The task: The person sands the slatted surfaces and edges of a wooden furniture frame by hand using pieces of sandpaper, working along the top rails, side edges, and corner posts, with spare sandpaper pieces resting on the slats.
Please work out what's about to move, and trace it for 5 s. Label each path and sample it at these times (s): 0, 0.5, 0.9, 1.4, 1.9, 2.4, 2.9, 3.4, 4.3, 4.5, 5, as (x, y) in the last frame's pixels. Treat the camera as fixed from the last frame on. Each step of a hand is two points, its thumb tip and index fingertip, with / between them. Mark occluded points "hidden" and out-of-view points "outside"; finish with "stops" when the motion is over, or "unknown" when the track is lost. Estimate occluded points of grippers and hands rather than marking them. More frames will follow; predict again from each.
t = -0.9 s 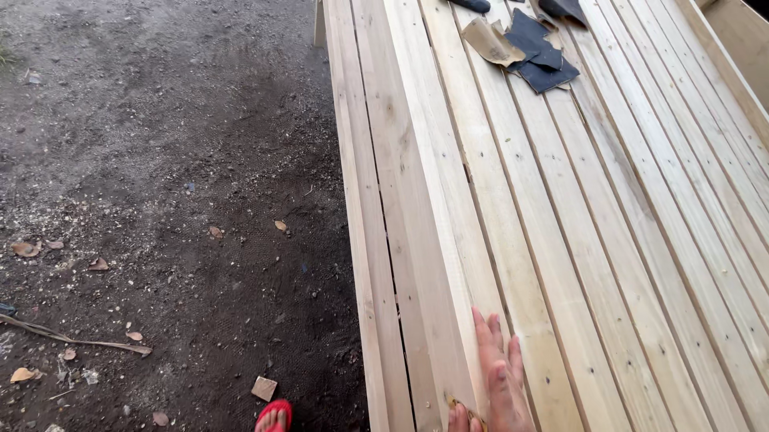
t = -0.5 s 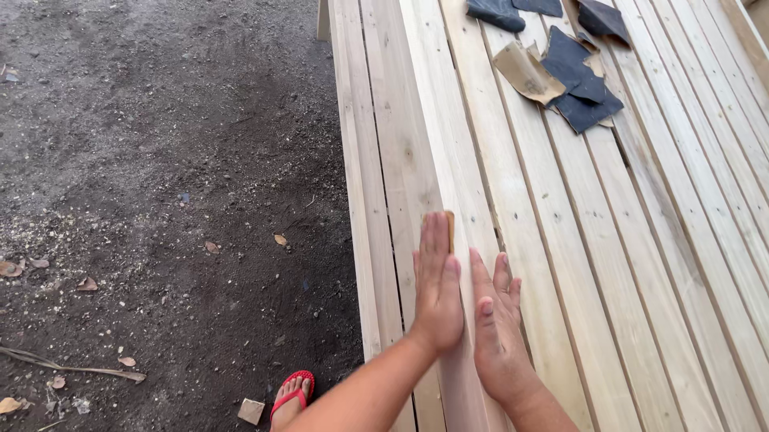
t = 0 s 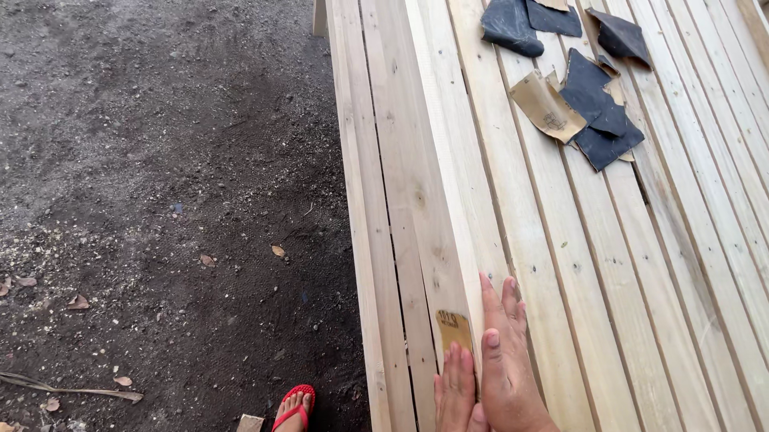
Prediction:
folded tan sandpaper piece: (457, 348) (438, 277) (443, 310) (430, 241) (427, 211) (434, 208) (430, 144) (455, 365) outside (455, 386) (453, 373)
left hand: (479, 371)/(458, 320) (449, 298)/(444, 258) (439, 321)/(445, 284) (428, 259)/(438, 229) (426, 242)/(437, 215) (439, 252)/(447, 217) (438, 168)/(442, 136) (468, 412)/(464, 358) outside (458, 413)/(456, 363) (454, 392)/(453, 348)
right hand: (492, 330)/(489, 278) (491, 322)/(489, 273) (489, 318)/(488, 270) (486, 319)/(487, 270) (488, 321)/(486, 271) (493, 321)/(486, 272) (498, 324)/(485, 271) (539, 394)/(512, 316) outside/(519, 368) outside/(518, 373) (494, 330)/(499, 280)

